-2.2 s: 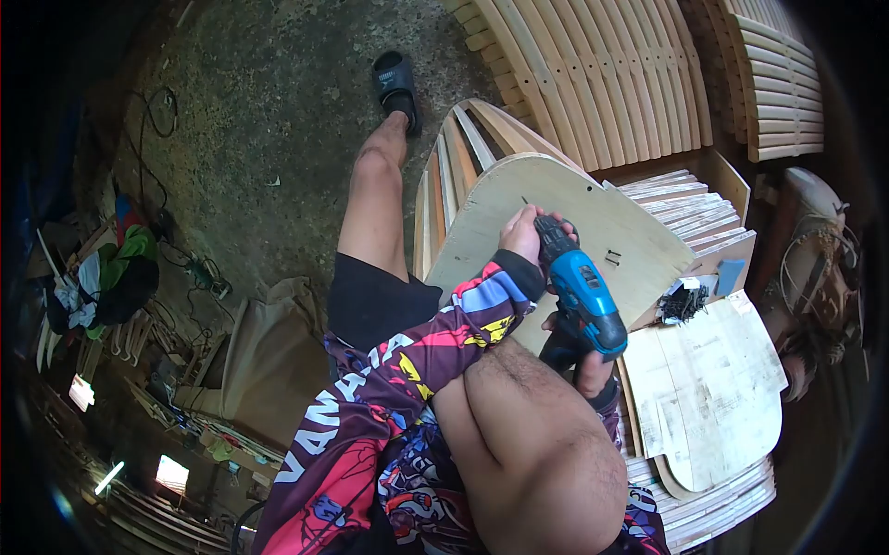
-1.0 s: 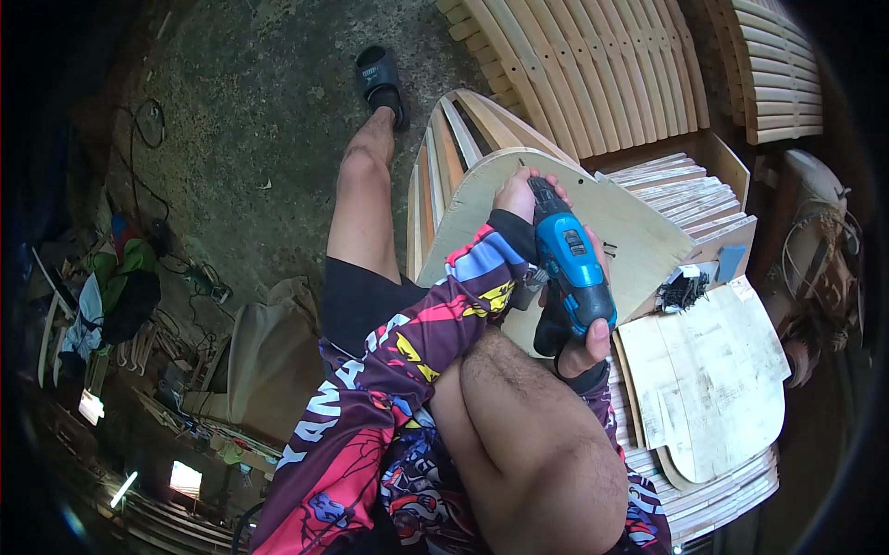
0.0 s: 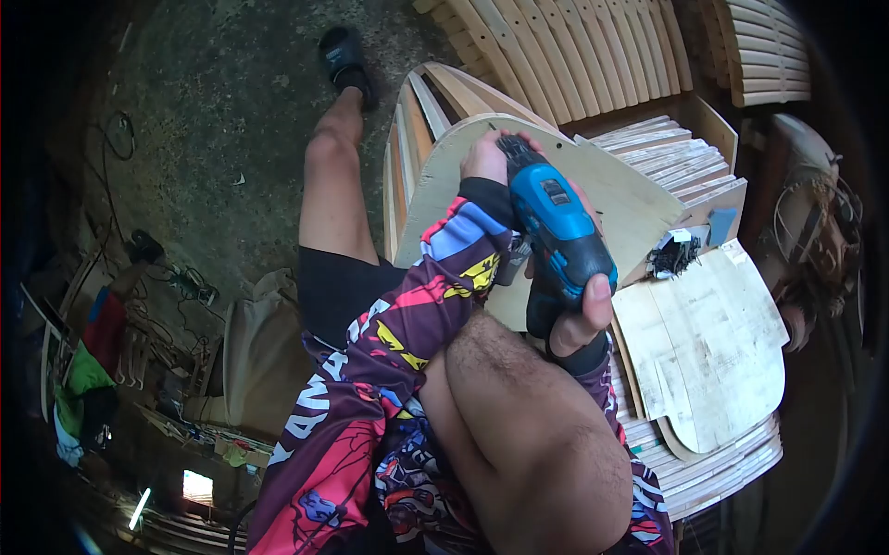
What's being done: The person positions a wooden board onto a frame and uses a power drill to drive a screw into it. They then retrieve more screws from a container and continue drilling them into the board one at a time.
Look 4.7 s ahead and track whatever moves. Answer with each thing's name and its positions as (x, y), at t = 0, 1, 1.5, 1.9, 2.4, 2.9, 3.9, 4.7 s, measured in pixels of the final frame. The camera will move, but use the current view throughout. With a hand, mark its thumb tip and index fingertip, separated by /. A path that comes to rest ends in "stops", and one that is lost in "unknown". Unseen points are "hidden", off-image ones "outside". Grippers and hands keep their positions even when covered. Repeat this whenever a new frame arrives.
blue cordless drill: (553, 219) (551, 224) (553, 222) (555, 217) (545, 222) (539, 224) (550, 201) (537, 192)
left hand: (498, 131)/(507, 136) (497, 131)/(508, 138) (494, 137)/(502, 140) (493, 135)/(501, 138) (490, 132)/(496, 135) (496, 133)/(501, 138) (606, 305)/(609, 276) (607, 287)/(599, 262)
right hand: (605, 276)/(568, 190) (596, 292)/(569, 194) (598, 286)/(568, 196) (604, 281)/(570, 189) (509, 262)/(544, 210) (526, 256)/(536, 206) (524, 265)/(545, 205) (533, 277)/(551, 198)

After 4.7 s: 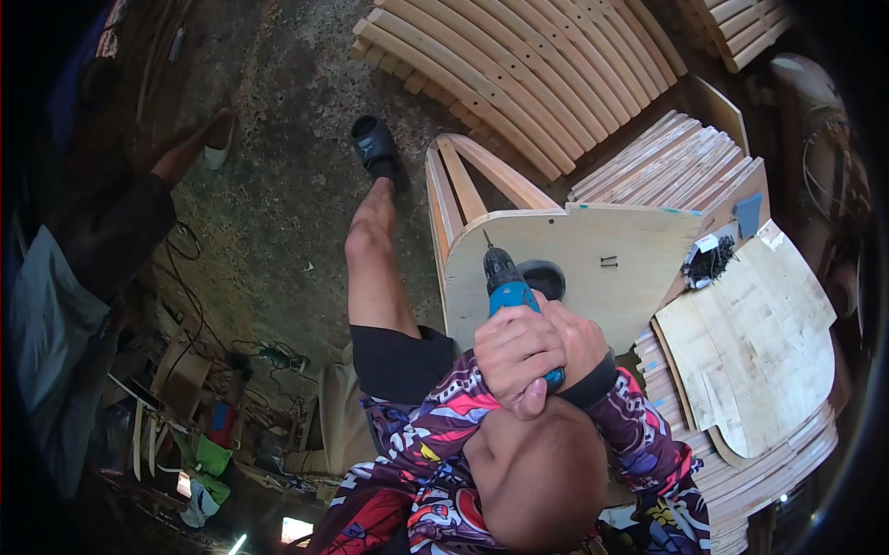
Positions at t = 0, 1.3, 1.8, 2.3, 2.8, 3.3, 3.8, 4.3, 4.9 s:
left hand: (551, 379)/(558, 352) (537, 371)/(550, 343) (527, 379)/(539, 345) (519, 254)/(485, 254) (512, 269)/(510, 286) stops
right hand: (530, 354)/(536, 288) (537, 334)/(534, 282) (528, 327)/(529, 308) (477, 352)/(488, 330) (538, 334)/(531, 274) (540, 320)/(529, 274) (538, 312)/(529, 274) stops

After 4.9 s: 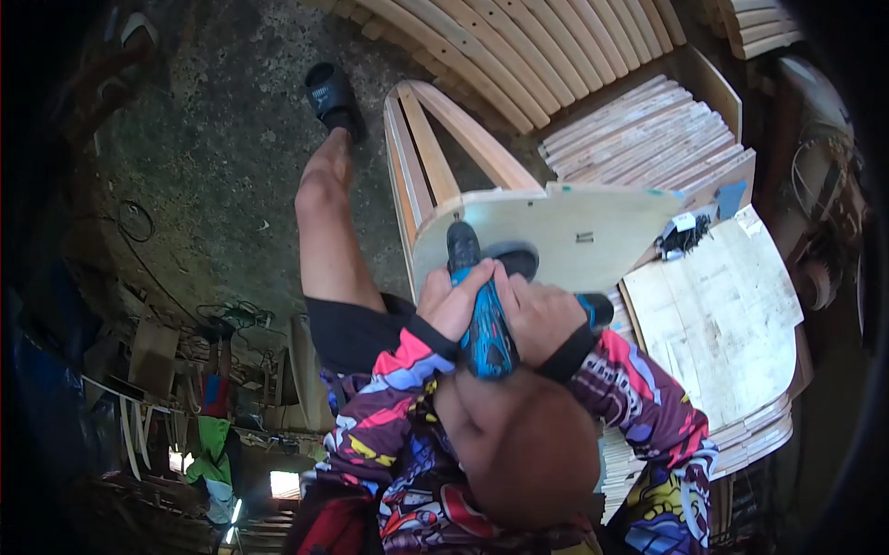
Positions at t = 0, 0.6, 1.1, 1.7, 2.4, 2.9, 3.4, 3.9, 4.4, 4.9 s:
blue cordless drill: (482, 309) (486, 308) (489, 306) (484, 308) (586, 303) (562, 289) (564, 291) (560, 284) (569, 280) (598, 452)
left hand: (483, 263)/(483, 280) (485, 255)/(487, 269) (486, 242)/(495, 256) (453, 245)/(457, 270) (446, 196)/(431, 187) (447, 198)/(441, 184) (562, 219)/(564, 211) (463, 278)/(458, 265) (437, 325)/(433, 312) (316, 401)/(314, 390)
right hand: (513, 309)/(506, 269) (512, 307)/(505, 267) (521, 306)/(508, 262) (515, 307)/(506, 266) (575, 319)/(608, 300) (545, 307)/(594, 289) (573, 300)/(579, 281) (532, 293)/(588, 287) (544, 291)/(599, 279) (584, 447)/(579, 444)

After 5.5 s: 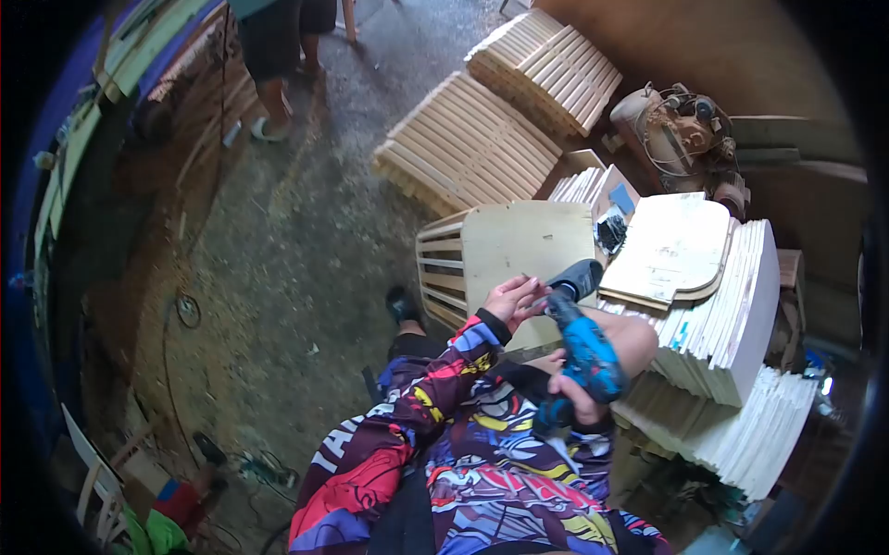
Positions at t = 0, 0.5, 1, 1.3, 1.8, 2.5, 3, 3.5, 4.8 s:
blue cordless drill: (586, 354) (527, 310) (520, 283) (520, 282) (511, 281) (500, 258) (495, 261) (497, 264) (495, 270)
black screw: (542, 287) (486, 269) (480, 248) (478, 245) (477, 248) (469, 242) (466, 244) hidden hidden
left hand: (528, 277)/(530, 278) (487, 275)/(493, 278) (482, 255)/(486, 258) (478, 254)/(483, 255) (478, 255)/(485, 258) (472, 246)/(482, 246) (466, 248)/(477, 248) stops
right hand: (559, 378)/(559, 356) (509, 332)/(508, 313) (503, 304)/(502, 287) (504, 302)/(503, 285) (497, 301)/(501, 283) (492, 267)/(493, 264) (483, 269)/(486, 272) (483, 278)/(485, 279) (479, 286)/(485, 283)

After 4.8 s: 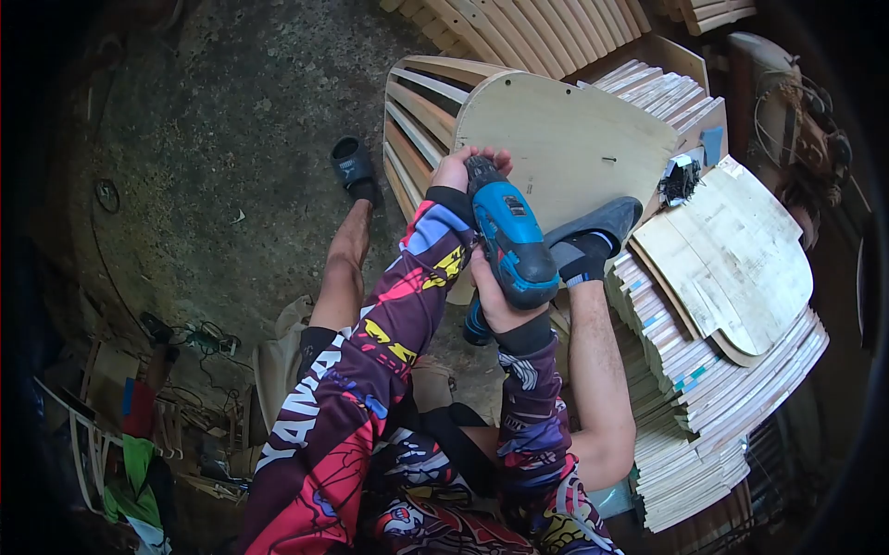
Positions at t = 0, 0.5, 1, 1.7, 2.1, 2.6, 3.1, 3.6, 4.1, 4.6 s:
blue cordless drill: (510, 233) (507, 228) (514, 239) (513, 238) (513, 235) (504, 224) (474, 212) (514, 212) (529, 257) (516, 251)
left hand: (467, 145)/(477, 149) (465, 145)/(476, 150) (469, 148)/(478, 158) (467, 150)/(474, 158) (470, 149)/(476, 156) (466, 143)/(477, 150) (463, 173)/(443, 172) (555, 244)/(490, 203) (456, 148)/(461, 166) (459, 144)/(465, 150)
right hand: (467, 261)/(481, 252) (477, 259)/(489, 252) (484, 264)/(496, 261) (473, 266)/(490, 262) (470, 262)/(489, 254) (472, 252)/(494, 234) (469, 254)/(495, 212) (480, 236)/(501, 218) (504, 266)/(503, 264) (490, 274)/(497, 252)

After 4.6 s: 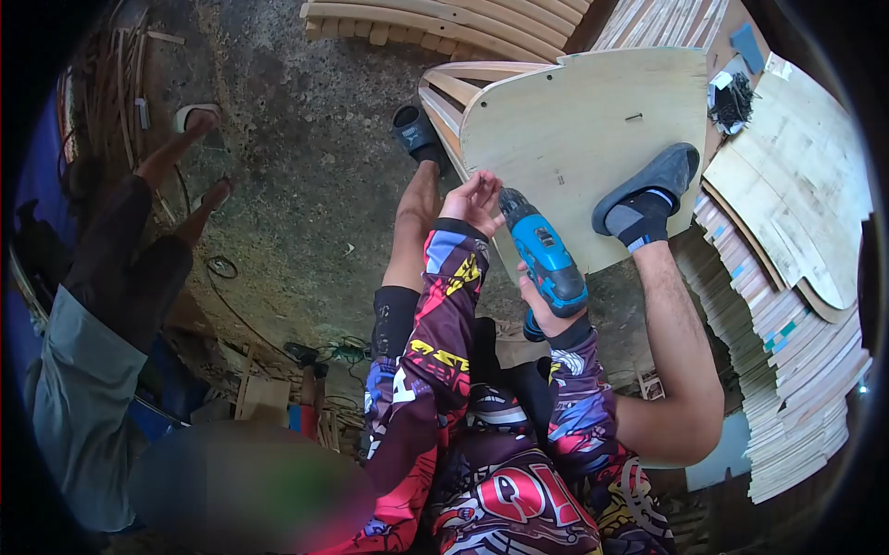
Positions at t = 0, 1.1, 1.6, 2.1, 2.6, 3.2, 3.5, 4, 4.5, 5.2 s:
blue cordless drill: (543, 255) (543, 246) (551, 242) (551, 244) (554, 225) (555, 232) (542, 233) (533, 240) (517, 251) (487, 210)
left hand: (474, 169)/(480, 172) (477, 172)/(485, 173) (478, 172)/(486, 176) (478, 172)/(486, 174) (480, 170)/(490, 176) (487, 179)/(499, 177) (484, 178)/(493, 178) (481, 173)/(490, 175) (499, 188)/(479, 199) (504, 227)/(466, 187)
right hand: (523, 281)/(524, 261) (518, 276)/(518, 253) (527, 270)/(525, 245) (533, 278)/(531, 247) (531, 255)/(530, 236) (527, 266)/(526, 248) (513, 264)/(512, 252) (504, 269)/(508, 261) (491, 275)/(503, 256) (472, 270)/(489, 239)

